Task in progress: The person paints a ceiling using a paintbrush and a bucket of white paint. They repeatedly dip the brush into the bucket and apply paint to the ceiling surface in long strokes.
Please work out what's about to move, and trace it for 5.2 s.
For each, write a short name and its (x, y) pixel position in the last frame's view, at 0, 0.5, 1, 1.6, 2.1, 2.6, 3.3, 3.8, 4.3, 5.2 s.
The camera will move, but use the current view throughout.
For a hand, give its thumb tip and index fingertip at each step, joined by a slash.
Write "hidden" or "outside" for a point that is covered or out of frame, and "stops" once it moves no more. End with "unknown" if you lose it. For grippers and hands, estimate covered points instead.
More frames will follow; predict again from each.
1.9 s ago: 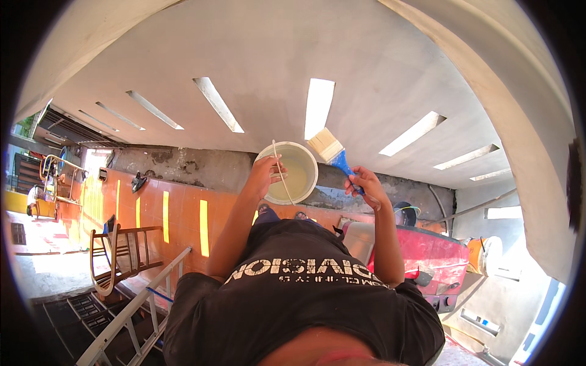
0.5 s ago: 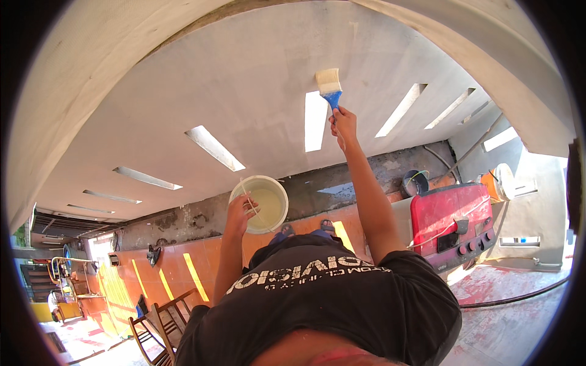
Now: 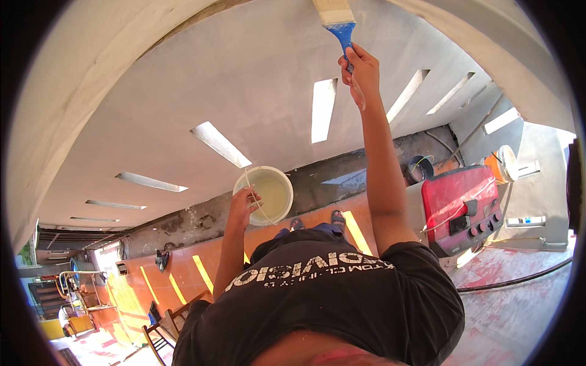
blue-handled paintbrush: (341, 29) (329, 59) (342, 103) (370, 15) (354, 90) (364, 20) (378, 28) (357, 111) (356, 69) (371, 55)
white paint bucket: (263, 195) (256, 200) (257, 197) (264, 195) (279, 190) (304, 182) (307, 194) (301, 185) (295, 192) (291, 189)
left hand: (250, 187)/(254, 189) (246, 190)/(250, 192) (247, 187)/(250, 192) (254, 184)/(257, 188) (270, 179)/(270, 175) (290, 174)/(291, 172) (296, 181)/(296, 180) (290, 175)/(292, 174) (284, 182)/(285, 180) (276, 182)/(277, 179)
right hand: (346, 54)/(338, 50) (340, 72)/(333, 73) (345, 109)/(342, 108) (378, 37)/(371, 34) (360, 107)/(354, 106) (372, 44)/(362, 40) (387, 54)/(378, 53) (360, 115)/(356, 116) (360, 86)/(355, 79) (374, 73)/(368, 69)

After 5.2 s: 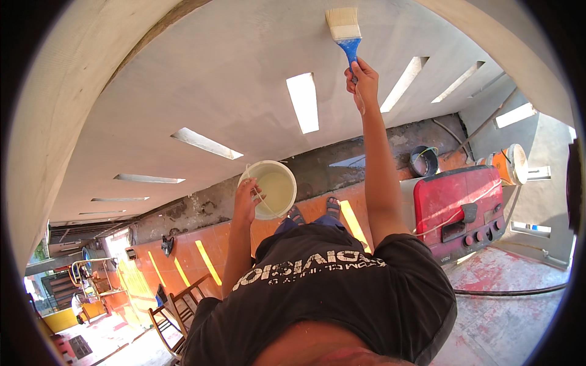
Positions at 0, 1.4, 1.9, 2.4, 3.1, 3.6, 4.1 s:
blue-handled paintbrush: (349, 44) (312, 164) (311, 168) (316, 166) (341, 167) (346, 166) (334, 164)
white paint bucket: (267, 189) (299, 175) (304, 172) (304, 172) (314, 168) (313, 167) (311, 162)
left hand: (252, 183)/(254, 179) (278, 150)/(290, 151) (287, 146)/(298, 147) (286, 148)/(297, 149) (289, 147)/(298, 149) (296, 146)/(303, 149) (295, 141)/(301, 143)
right hand: (352, 65)/(346, 60) (309, 161)/(313, 155) (306, 163)/(313, 159) (311, 161)/(317, 156) (357, 173)/(357, 172) (361, 174)/(358, 174) (345, 168)/(343, 167)

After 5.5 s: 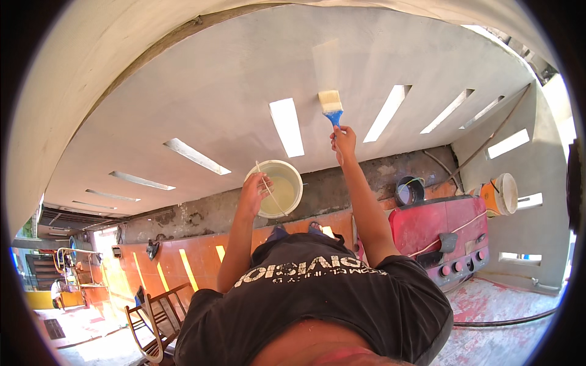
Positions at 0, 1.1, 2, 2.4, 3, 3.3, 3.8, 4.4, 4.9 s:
blue-handled paintbrush: (333, 115) (341, 28) (352, 79) (355, 82) (336, 128) (343, 61) (321, 142) (322, 61) (306, 68)
white paint bucket: (274, 188) (262, 190) (245, 190) (253, 187) (271, 186) (273, 187) (268, 186) (257, 191) (263, 187)
left hand: (259, 173)/(264, 175) (253, 175)/(258, 177) (237, 176)/(242, 177) (241, 173)/(246, 174) (252, 174)/(258, 176) (256, 174)/(261, 175) (252, 175)/(257, 176) stops
right hand: (334, 124)/(335, 125) (346, 54)/(345, 53) (353, 97)/(354, 96) (361, 97)/(359, 97) (340, 133)/(339, 135) (354, 83)/(352, 83) (323, 144)/(324, 145) (325, 83)/(325, 81) (315, 89)/(315, 88)

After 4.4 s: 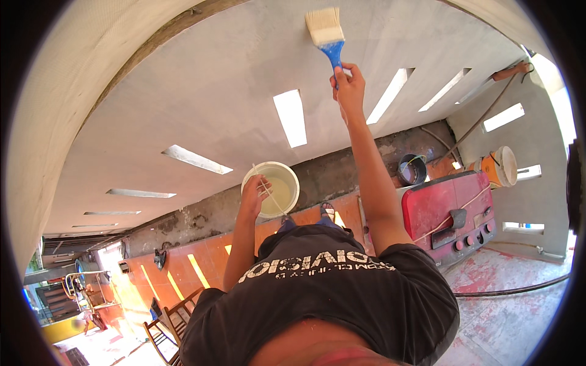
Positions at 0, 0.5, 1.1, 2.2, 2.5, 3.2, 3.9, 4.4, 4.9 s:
blue-handled paintbrush: (331, 48) (317, 57) (343, 117) (394, 25) (366, 74) (344, 80) (320, 107) (324, 148) (289, 170)
white paint bucket: (270, 189) (276, 185) (283, 185) (298, 185) (298, 186) (293, 193) (284, 207) (264, 230) (251, 257)
left hand: (258, 176)/(263, 177) (260, 176)/(264, 176) (267, 172)/(272, 173) (281, 174)/(285, 174) (279, 177)/(283, 177) (273, 186)/(278, 186) (262, 209)/(266, 208) (249, 228)/(253, 227) (236, 246)/(242, 239)
right hand: (337, 72)/(336, 70) (329, 79)/(328, 78) (343, 120)/(343, 121) (404, 54)/(399, 50) (367, 92)/(367, 91) (349, 98)/(349, 96) (323, 125)/(322, 123) (327, 155)/(326, 156) (302, 181)/(304, 177)

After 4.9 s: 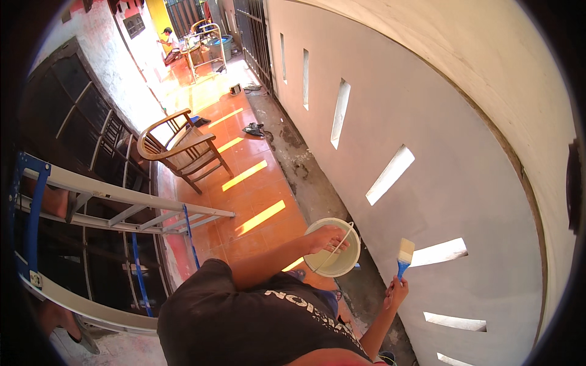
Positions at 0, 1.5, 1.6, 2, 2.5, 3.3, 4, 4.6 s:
blue-handled paintbrush: (403, 264) (418, 296) (415, 295) (398, 286) (387, 280) (392, 283) (386, 292) (396, 305)
white paint bucket: (331, 247) (401, 298) (402, 298) (399, 277) (398, 273) (395, 273) (393, 276) (403, 281)
left hand: (343, 231)/(347, 236) (411, 283)/(412, 285) (412, 282)/(413, 285) (415, 268)/(417, 273) (414, 262)/(415, 268) (413, 258)/(412, 265) (410, 258)/(407, 265) (420, 269)/(418, 274)
right hand: (396, 277)/(398, 277) (432, 305)/(435, 300) (428, 303)/(431, 299) (404, 282)/(406, 283) (394, 276)/(396, 275) (402, 291)/(402, 293) (387, 305)/(390, 302) (393, 320)/(394, 318)

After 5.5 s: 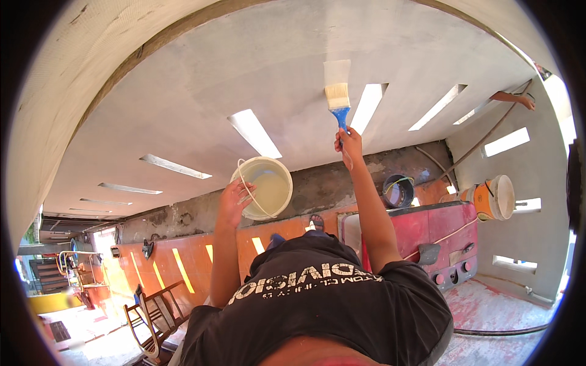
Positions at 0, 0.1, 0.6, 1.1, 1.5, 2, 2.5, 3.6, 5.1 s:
blue-handled paintbrush: (340, 112) (336, 131) (350, 41) (346, 61) (334, 86) (382, 33) (356, 112) (383, 21) (401, 18)
white paint bucket: (261, 188) (255, 192) (247, 196) (262, 193) (266, 198) (270, 197) (273, 194) (279, 188) (280, 188)
left hand: (235, 181)/(244, 180) (231, 184)/(239, 182) (224, 189)/(231, 186) (238, 187)/(245, 186) (246, 191)/(254, 189) (250, 190)/(257, 189) (251, 186)/(258, 186) (259, 180)/(266, 177) (259, 179)/(265, 178)
right hand: (341, 128)/(340, 128) (339, 136)/(336, 140) (356, 69)/(349, 64) (351, 85)/(344, 78) (337, 106)/(335, 98) (387, 67)/(382, 56) (360, 121)/(357, 121) (390, 47)/(386, 38) (407, 49)/(403, 40)

